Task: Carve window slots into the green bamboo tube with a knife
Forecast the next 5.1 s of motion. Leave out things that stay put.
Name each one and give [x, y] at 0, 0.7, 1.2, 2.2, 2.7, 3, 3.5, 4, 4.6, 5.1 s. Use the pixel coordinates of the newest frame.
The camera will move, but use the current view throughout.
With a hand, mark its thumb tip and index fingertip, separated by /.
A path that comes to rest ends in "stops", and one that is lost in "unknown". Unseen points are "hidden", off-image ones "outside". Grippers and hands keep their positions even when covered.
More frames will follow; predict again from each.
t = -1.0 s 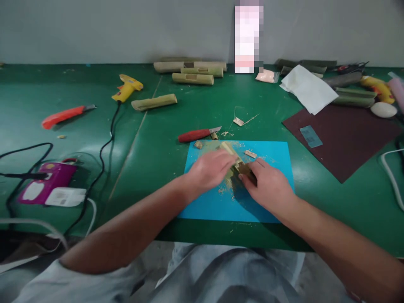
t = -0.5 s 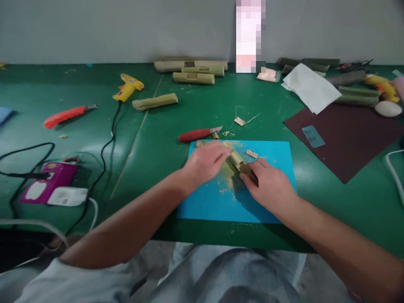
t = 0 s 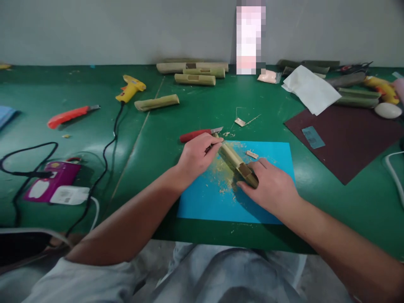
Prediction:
small piece of sandpaper: [213, 146] [223, 154] hidden hidden hidden [227, 157] [224, 152] [222, 146] [224, 143] [226, 146]
left hand: [220, 145]/[223, 143] [230, 153]/[234, 152] [231, 156]/[235, 155] [232, 155]/[236, 153] [229, 152]/[234, 149] [231, 153]/[235, 151] [233, 155]/[237, 153] [225, 145]/[230, 142] [229, 144]/[234, 141] [231, 149]/[236, 147]

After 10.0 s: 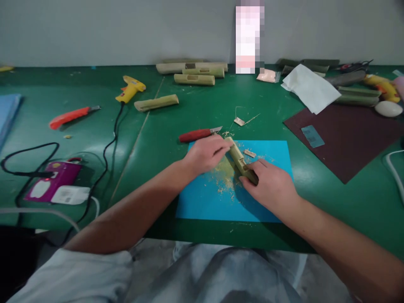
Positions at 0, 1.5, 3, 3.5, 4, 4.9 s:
small piece of sandpaper: [224, 148] [223, 145] hidden hidden [225, 139] [224, 139]
left hand: [229, 150]/[235, 147] [231, 153]/[237, 151] [231, 158]/[238, 154] [231, 153]/[236, 150] [229, 152]/[236, 149] [228, 147]/[233, 144]

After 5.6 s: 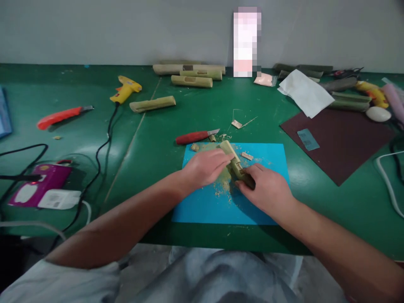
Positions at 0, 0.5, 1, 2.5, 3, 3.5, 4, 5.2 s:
small piece of sandpaper: [228, 162] [223, 147] [213, 156] [228, 157] [226, 153] [224, 150] [222, 146] [222, 151]
blue mat sheet: [233, 183] [233, 189] [237, 167] stops
left hand: [227, 154]/[234, 151] [223, 148]/[230, 143] [219, 161]/[221, 163] [230, 153]/[235, 150] [232, 156]/[238, 154] [232, 158]/[238, 154] [225, 148]/[229, 144] [229, 158]/[233, 155]
right hand: [241, 180]/[245, 176] [240, 180]/[244, 180] [246, 175]/[246, 168] [244, 176]/[247, 175] [244, 177]/[247, 176] [244, 177]/[247, 176] [245, 180]/[254, 179] [245, 177]/[252, 181]

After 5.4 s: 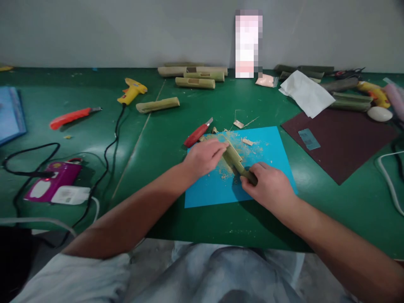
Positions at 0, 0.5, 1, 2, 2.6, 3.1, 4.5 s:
small piece of sandpaper: [222, 150] hidden hidden hidden [222, 148] [229, 159] [226, 155]

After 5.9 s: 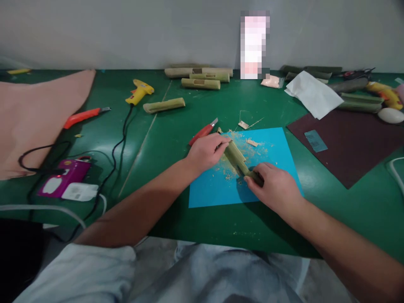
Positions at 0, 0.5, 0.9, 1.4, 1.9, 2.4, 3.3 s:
small piece of sandpaper: [225, 143] [231, 156] [236, 167] [225, 144] [226, 147] [227, 152] [233, 168]
left hand: [229, 150]/[233, 148] [234, 157]/[237, 155] [235, 159]/[239, 156] [230, 150]/[233, 148] [231, 154]/[235, 153] [232, 157]/[236, 154] [234, 161]/[239, 157]

